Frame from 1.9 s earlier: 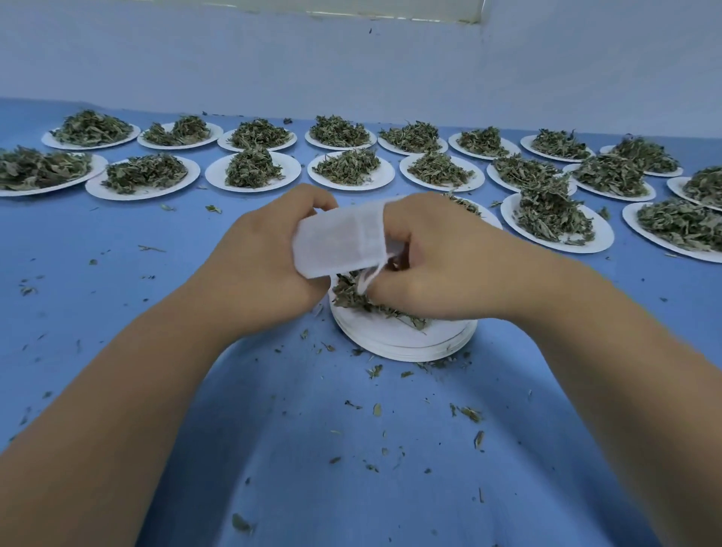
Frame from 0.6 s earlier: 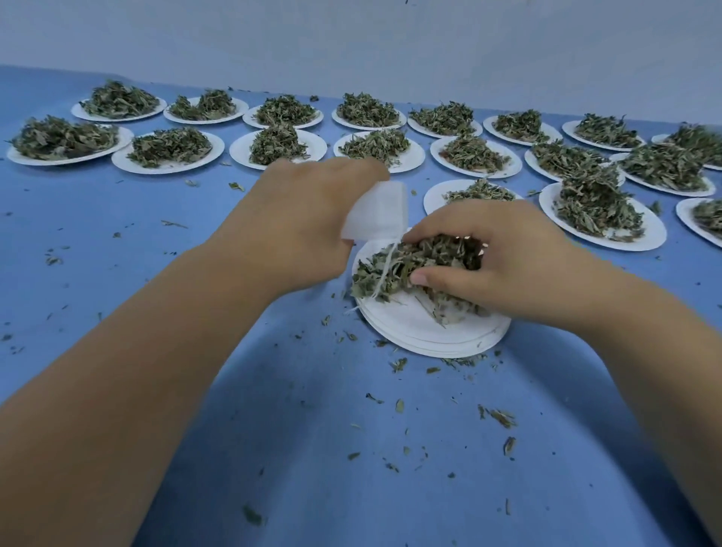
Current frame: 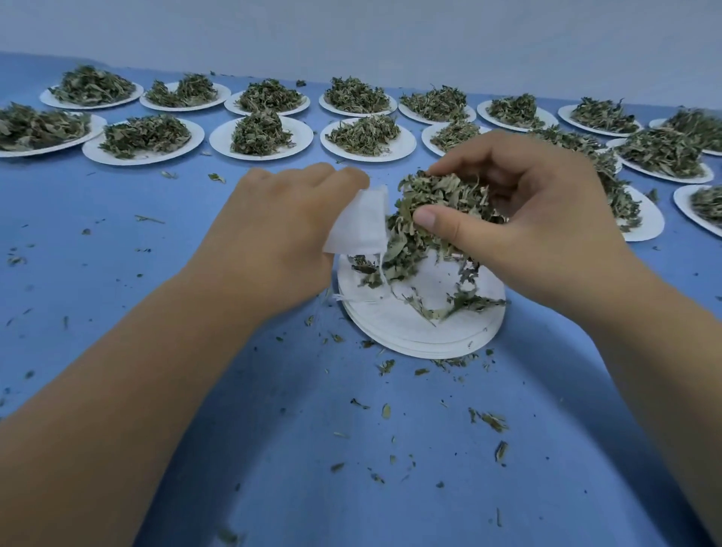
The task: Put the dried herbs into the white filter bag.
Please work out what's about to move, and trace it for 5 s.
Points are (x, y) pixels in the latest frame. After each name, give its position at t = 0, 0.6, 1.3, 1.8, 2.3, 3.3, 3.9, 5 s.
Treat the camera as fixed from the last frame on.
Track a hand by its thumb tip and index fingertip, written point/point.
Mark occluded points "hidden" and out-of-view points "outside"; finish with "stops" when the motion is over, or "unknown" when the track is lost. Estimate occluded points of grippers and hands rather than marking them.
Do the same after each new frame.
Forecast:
white drawstring filter bag: (360, 224) (372, 240) (361, 238) (354, 219) (376, 237) (386, 249) (384, 247) (414, 224)
bunch of dried herbs: (438, 212) (427, 236) (403, 253) (408, 217) (417, 234) (425, 238) (409, 252) (418, 239)
left hand: (315, 235)/(357, 175) (366, 256)/(368, 223) (361, 252)/(375, 217) (359, 247)/(370, 192) (355, 270)/(361, 251) (388, 264)/(382, 245) (376, 257)/(373, 241) (396, 264)/(424, 204)
right hand: (424, 213)/(436, 178) (397, 243)/(395, 219) (410, 259)/(376, 234) (396, 222)/(409, 200) (408, 239)/(391, 217) (400, 238)/(415, 211) (392, 238)/(404, 234) (407, 239)/(396, 171)

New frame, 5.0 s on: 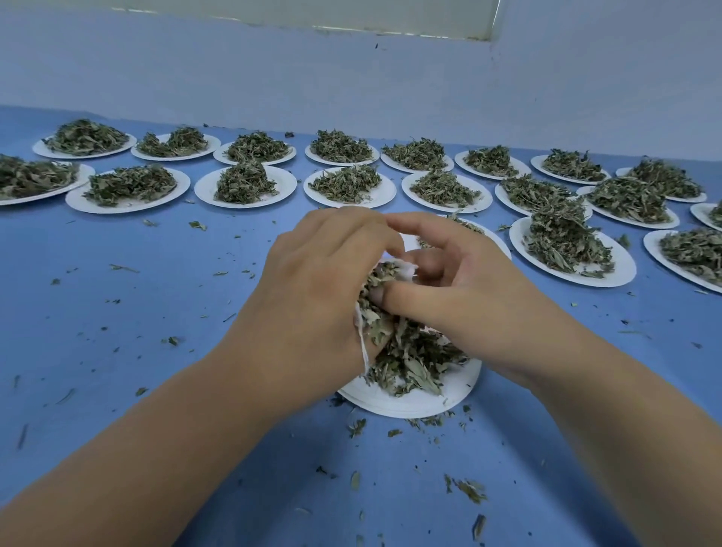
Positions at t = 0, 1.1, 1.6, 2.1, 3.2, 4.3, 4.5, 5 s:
white drawstring filter bag: (384, 276) (381, 271) (351, 245) (384, 273) (378, 258) (353, 264) (361, 269) (350, 281)
bunch of dried herbs: (384, 295) (386, 361) stops
left hand: (368, 316)/(394, 257) (358, 301)/(364, 288) (321, 295)/(320, 294) (369, 289)/(359, 271) (381, 287)/(396, 280) (345, 282)/(354, 257) (362, 280)/(362, 260) (325, 252)/(309, 260)
right hand: (375, 293)/(365, 226) (382, 288)/(391, 283) (360, 304)/(355, 280) (376, 276)/(401, 285) (368, 294)/(374, 283) (372, 280)/(378, 278) (382, 284)/(385, 279) (307, 328)/(366, 254)

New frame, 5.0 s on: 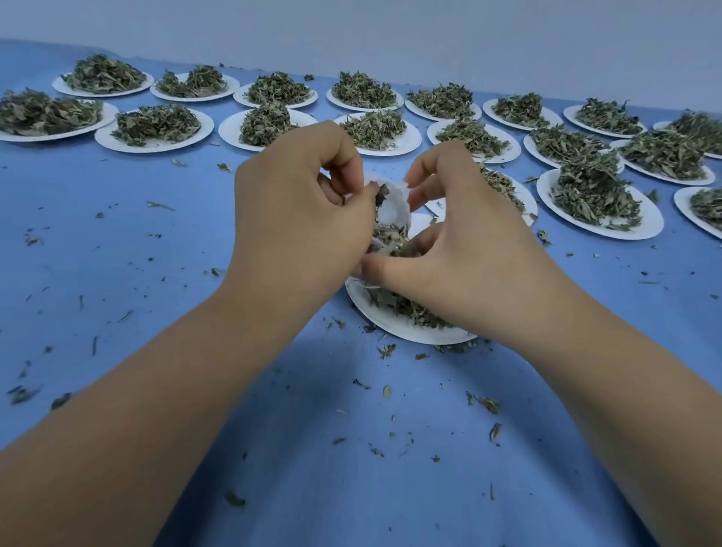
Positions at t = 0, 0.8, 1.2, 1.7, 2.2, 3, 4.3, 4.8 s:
white drawstring filter bag: (389, 214) (387, 220) (369, 235) (338, 231) (342, 232) (306, 176) (281, 204) (253, 149)
left hand: (364, 187)/(352, 191) (377, 188)/(357, 196) (384, 193)/(368, 205) (349, 266)/(379, 175) (339, 258)/(348, 226) (331, 202)/(324, 177) (286, 234)/(275, 180) (259, 183)/(242, 169)
right hand: (349, 256)/(405, 188) (381, 227)/(412, 211) (378, 250)/(387, 227) (402, 248)/(392, 231) (365, 232)/(373, 231) (330, 157)/(332, 185) (323, 280)/(313, 265) (335, 205)/(327, 199)

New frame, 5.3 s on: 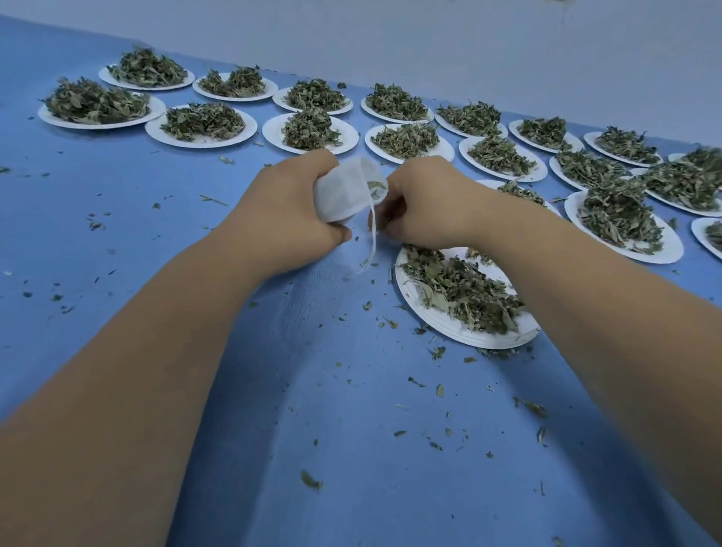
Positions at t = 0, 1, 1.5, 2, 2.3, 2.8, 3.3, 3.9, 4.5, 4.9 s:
white drawstring filter bag: (349, 188) (375, 221) (379, 219) (379, 221) (401, 225) (426, 238) (430, 237) (437, 236) (440, 242) (438, 237)
bunch of dried herbs: (465, 289) (449, 281) (444, 266) (461, 259) (498, 230) (481, 234) (487, 238) (497, 246) (484, 242) (495, 230)
left hand: (351, 225)/(342, 185) (359, 242)/(378, 218) (373, 245)/(382, 226) (350, 234)/(379, 207) (366, 239)/(399, 205) (403, 255)/(428, 216) (406, 253)/(431, 219) (407, 253)/(429, 220) (417, 259)/(434, 221) (419, 253)/(439, 208)
right hand: (387, 228)/(377, 229) (432, 317)/(424, 227) (422, 276)/(424, 257) (443, 270)/(443, 249) (470, 232)/(466, 221) (454, 244)/(467, 224) (457, 240)/(463, 216) (511, 220)/(494, 197) (492, 247)/(495, 183) (465, 224)/(493, 207)

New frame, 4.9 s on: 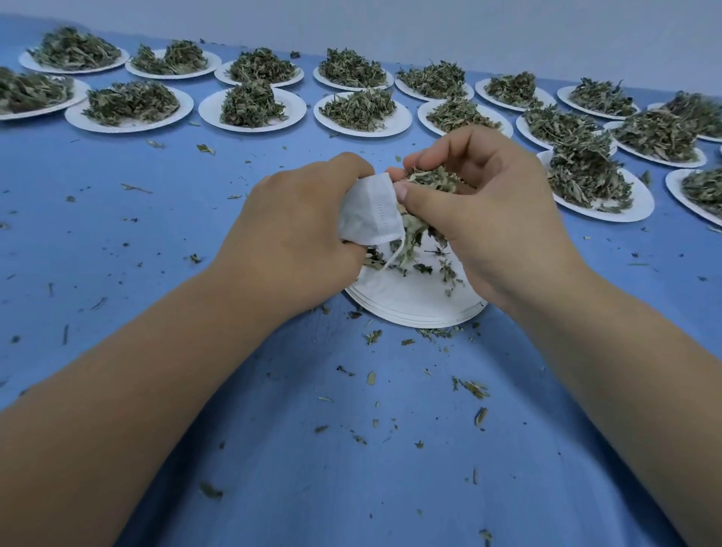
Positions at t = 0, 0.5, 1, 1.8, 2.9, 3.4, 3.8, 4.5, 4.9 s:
white drawstring filter bag: (371, 210) (377, 201) (370, 204) (381, 218) (397, 226) (413, 237) (408, 179) (425, 183) (426, 172)
bunch of dried herbs: (425, 197) (407, 189) (401, 179) (399, 202) (402, 228) (414, 231) (416, 184) (419, 204) (415, 208)
left hand: (351, 230)/(371, 177) (386, 220)/(373, 166) (365, 223)/(372, 166) (399, 219)/(398, 181) (404, 228)/(446, 131) (427, 222)/(481, 142) (444, 203)/(432, 112) (411, 195)/(407, 171) (399, 203)/(408, 190)
right hand: (393, 193)/(421, 170) (419, 180)/(389, 157) (396, 200)/(405, 177) (408, 215)/(394, 219) (405, 208)/(441, 183) (403, 208)/(397, 221) (422, 173)/(419, 161) (423, 188)/(435, 180) (420, 186)/(451, 194)

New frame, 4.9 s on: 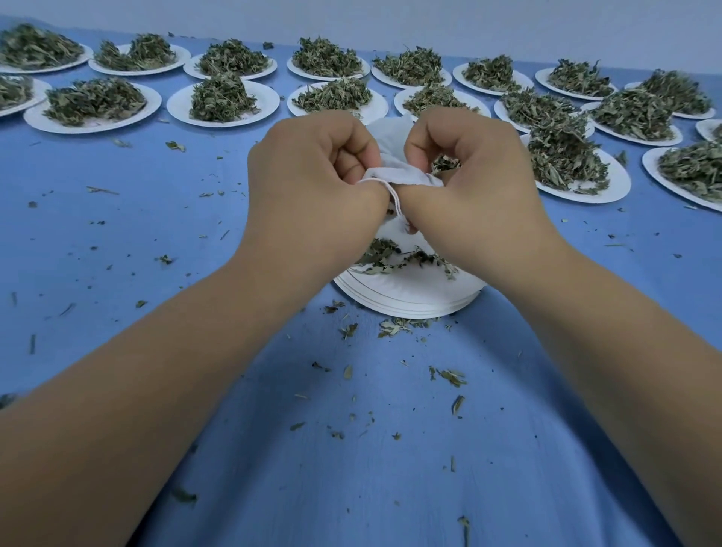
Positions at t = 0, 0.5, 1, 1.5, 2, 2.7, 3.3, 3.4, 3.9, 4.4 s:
white drawstring filter bag: (394, 160) (387, 153) (370, 186) (373, 183) (359, 183) (354, 197) (319, 165) (332, 176) (344, 188) (346, 191)
bunch of dried herbs: (385, 197) (380, 202) (374, 206) (383, 190) (375, 203) (385, 207) (340, 163) (353, 176) hidden hidden
left hand: (368, 193)/(376, 179) (349, 206)/(362, 186) (362, 177)/(354, 171) (341, 120)/(346, 156) (324, 175)/(338, 47) (389, 254)/(387, 167) (325, 199)/(308, 168) (331, 205)/(319, 173) (340, 213)/(330, 186) (346, 215)/(337, 188)
right hand: (389, 175)/(420, 181) (380, 185)/(428, 193) (398, 191)/(405, 184) (411, 175)/(412, 169) (400, 183)/(399, 177) (390, 176)/(394, 165) (347, 285)/(343, 233) (343, 283)/(343, 243) (359, 289)/(352, 257) (365, 275)/(396, 287)

